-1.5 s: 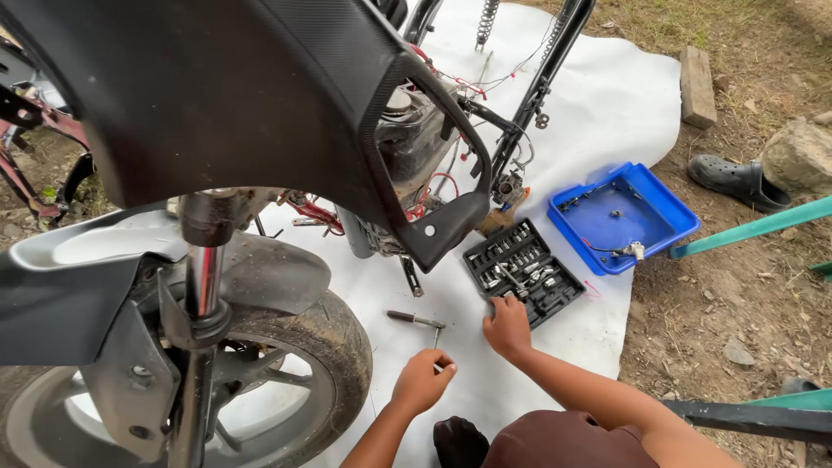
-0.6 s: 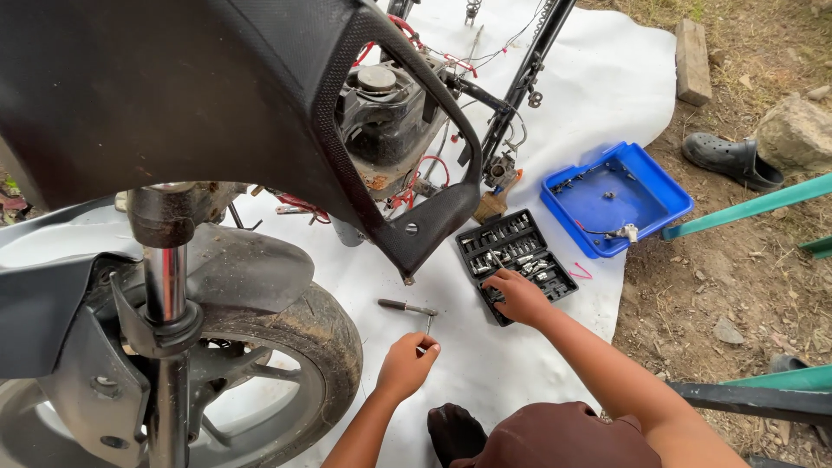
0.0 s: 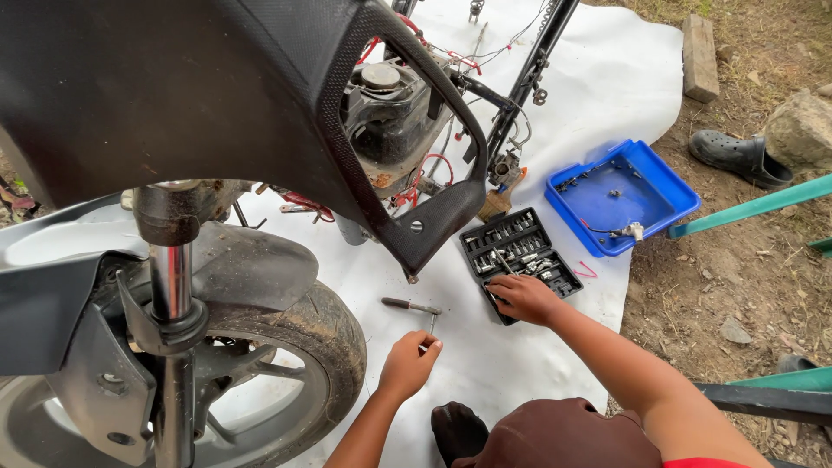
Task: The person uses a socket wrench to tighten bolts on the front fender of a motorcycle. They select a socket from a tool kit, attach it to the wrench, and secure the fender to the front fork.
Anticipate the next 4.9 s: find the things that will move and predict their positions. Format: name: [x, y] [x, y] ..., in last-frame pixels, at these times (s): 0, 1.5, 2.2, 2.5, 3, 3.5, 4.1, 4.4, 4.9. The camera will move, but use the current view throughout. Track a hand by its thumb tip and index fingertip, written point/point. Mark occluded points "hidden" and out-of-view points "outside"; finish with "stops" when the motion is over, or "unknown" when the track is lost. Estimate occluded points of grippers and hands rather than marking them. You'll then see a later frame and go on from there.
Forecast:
ratchet wrench with extension bar: [422, 309] [422, 309] [422, 309] [422, 309] [422, 309] [422, 309] [419, 333] [406, 333] [415, 334]
left hand: [439, 343]/[436, 348] [431, 292]/[429, 298] [431, 310]/[421, 304] [428, 329]/[422, 326] [440, 348]/[436, 342] [437, 385]/[423, 375] [419, 362]/[410, 362] [418, 329]/[410, 331] [419, 309]/[417, 302]
right hand: [500, 305]/[489, 290] [443, 272]/[440, 275] [449, 297]/[447, 295] [484, 294]/[485, 287] [505, 302]/[498, 296] [501, 302]/[495, 301] [432, 329]/[427, 323] [419, 341]/[416, 333] [424, 317]/[411, 326]

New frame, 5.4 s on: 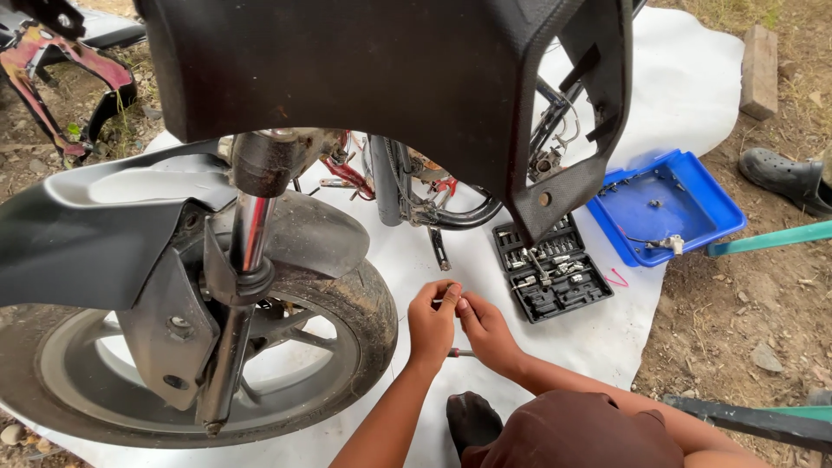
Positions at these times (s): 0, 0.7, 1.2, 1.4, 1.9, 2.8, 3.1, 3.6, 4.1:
ratchet wrench with extension bar: [459, 348] [469, 355] [474, 353] [476, 351] [495, 355] [490, 346] [487, 356] [464, 361] [466, 359]
left hand: [456, 287]/[458, 288] [463, 295]/[460, 295] [461, 290]/[460, 291] [461, 286]/[462, 289] [470, 274]/[473, 278] [471, 252]/[474, 256] [470, 256]/[472, 259] [407, 233]/[427, 256] [415, 234]/[430, 253]
right hand: [460, 302]/[454, 315] [464, 309]/[450, 312] [464, 304]/[459, 320] [465, 301]/[462, 319] [478, 292]/[480, 314] [476, 273]/[475, 296] [478, 275]/[477, 299] [444, 298]/[444, 319] [445, 299]/[448, 322]

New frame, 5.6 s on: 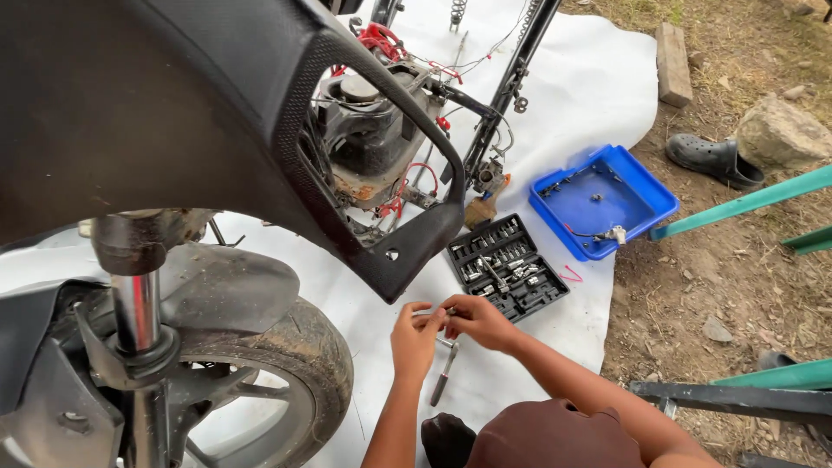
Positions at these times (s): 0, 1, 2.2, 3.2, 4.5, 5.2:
ratchet wrench with extension bar: [450, 356] [450, 356] [450, 356] [450, 356] [460, 349] [303, 449]
small metal socket bit: [449, 312] [418, 324] [418, 317] hidden hidden outside
left hand: [441, 310]/[431, 308] [430, 316]/[436, 316] [431, 311]/[436, 309] [446, 288]/[438, 270] outside outside
right hand: [444, 319]/[437, 316] [517, 271]/[516, 267] [501, 266]/[495, 255] [473, 259]/[466, 246] [462, 349]/[458, 350] [306, 454]/[294, 463]

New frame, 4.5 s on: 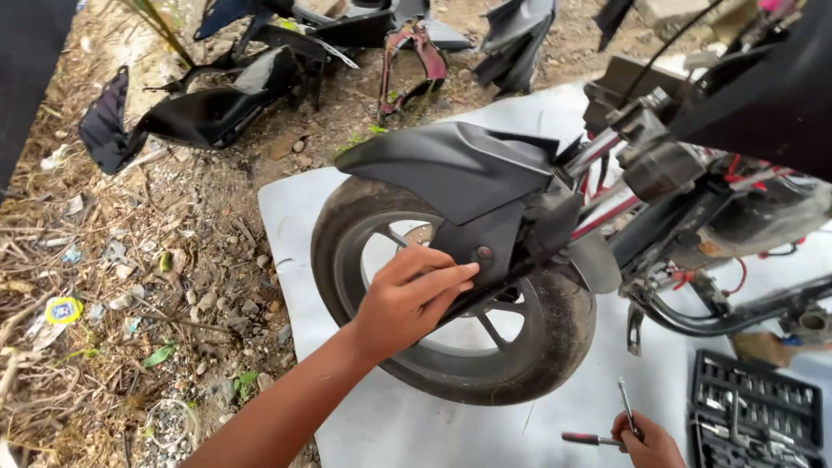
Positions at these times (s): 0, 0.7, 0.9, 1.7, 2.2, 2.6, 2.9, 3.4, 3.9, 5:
ratchet wrench with extension bar: [624, 426] [584, 387] [525, 404] [525, 393] [523, 390] [528, 391] [529, 394] [528, 389] [530, 374] [539, 369]
small metal socket bit: hidden [470, 253] [469, 250] [467, 249] [470, 254] [473, 258] [474, 262] [478, 265] [477, 271] [469, 276]
left hand: [466, 283]/[471, 265] [464, 264]/[459, 260] [463, 263]/[459, 258] [470, 263]/[456, 269] [479, 280]/[464, 269] [484, 293]/[474, 270] [486, 292]/[473, 276] [492, 285]/[476, 280] [493, 280]/[478, 277] [470, 300]/[455, 253]
right hand: [624, 427]/[619, 425] [576, 391]/[561, 389] [538, 403]/[518, 402] [546, 391]/[525, 389] [540, 387]/[526, 384] [542, 390]/[527, 388] [544, 393]/[528, 390] [546, 387]/[530, 386] [550, 373]/[527, 377] [558, 363]/[552, 346]

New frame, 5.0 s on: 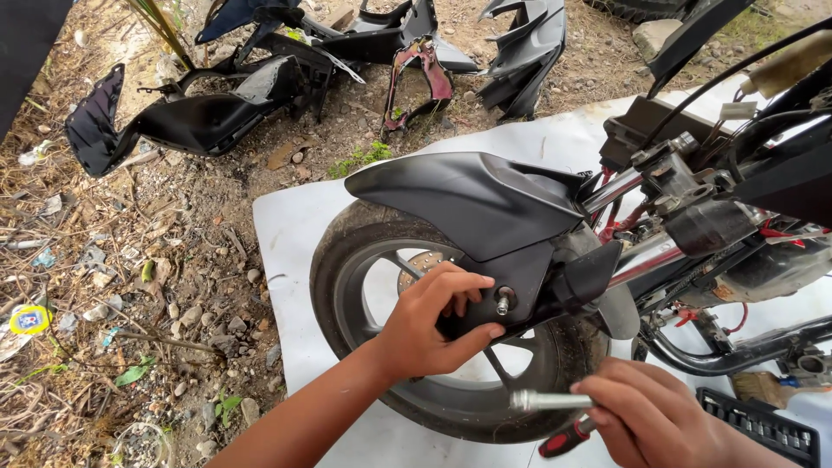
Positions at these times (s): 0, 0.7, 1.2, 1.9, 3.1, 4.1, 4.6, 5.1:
ratchet wrench with extension bar: [567, 406] [546, 429] [549, 377] [495, 393] [463, 376] [485, 400] [492, 392] [494, 394]
left hand: [498, 330]/[488, 282] [450, 310]/[458, 278] [494, 342]/[498, 329] [507, 338]/[493, 334] [498, 328]/[485, 317] [505, 319]/[501, 322] [517, 320]/[497, 324] [509, 320]/[496, 321]
right hand: [587, 401]/[582, 383] [570, 419]/[570, 404] [561, 393]/[558, 372] [510, 466]/[480, 430] [429, 451]/[430, 426] [472, 466]/[465, 398] [509, 447]/[516, 410] [549, 464]/[520, 407]

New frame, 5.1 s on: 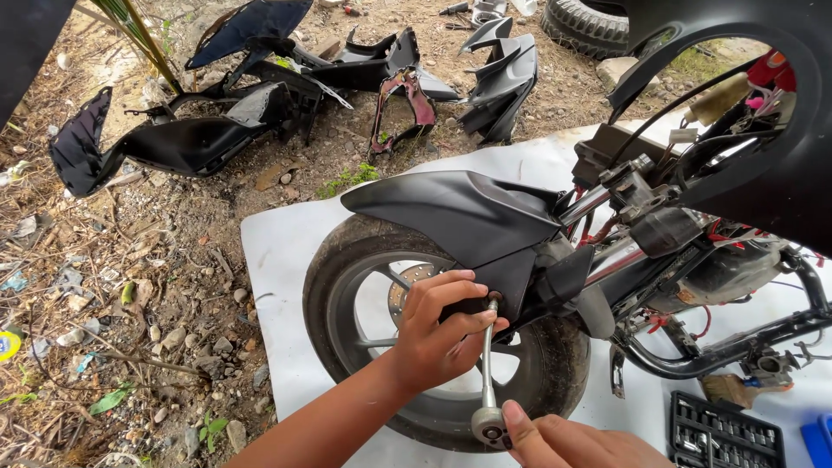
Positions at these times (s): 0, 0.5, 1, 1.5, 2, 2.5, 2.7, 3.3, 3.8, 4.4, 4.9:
ratchet wrench with extension bar: [487, 390] [488, 390] [491, 391] [492, 391] [493, 391] [496, 387] [495, 386] [488, 389] [490, 397] [498, 380] [497, 290]
small metal socket bit: [493, 306] [490, 308] [492, 309] [491, 311] [490, 311] [491, 311] [489, 312] [482, 311] [475, 296] [476, 261] [483, 254]
left hand: [501, 319]/[490, 318] [504, 322]/[487, 323] [505, 323]/[489, 324] [504, 325]/[487, 324] [505, 326]/[488, 328] [508, 327]/[489, 327] [506, 327]/[487, 326] [503, 325]/[480, 327] [492, 315]/[473, 310] [484, 289]/[506, 312] [495, 286]/[494, 301]
right hand: [538, 458]/[511, 404] [554, 451]/[504, 402] [560, 463]/[509, 415] [563, 464]/[506, 415] [570, 446]/[511, 410] [581, 436]/[521, 403] [584, 443]/[516, 405] [567, 444]/[503, 408] [567, 463]/[510, 428] [524, 409]/outside [521, 420]/[548, 449]

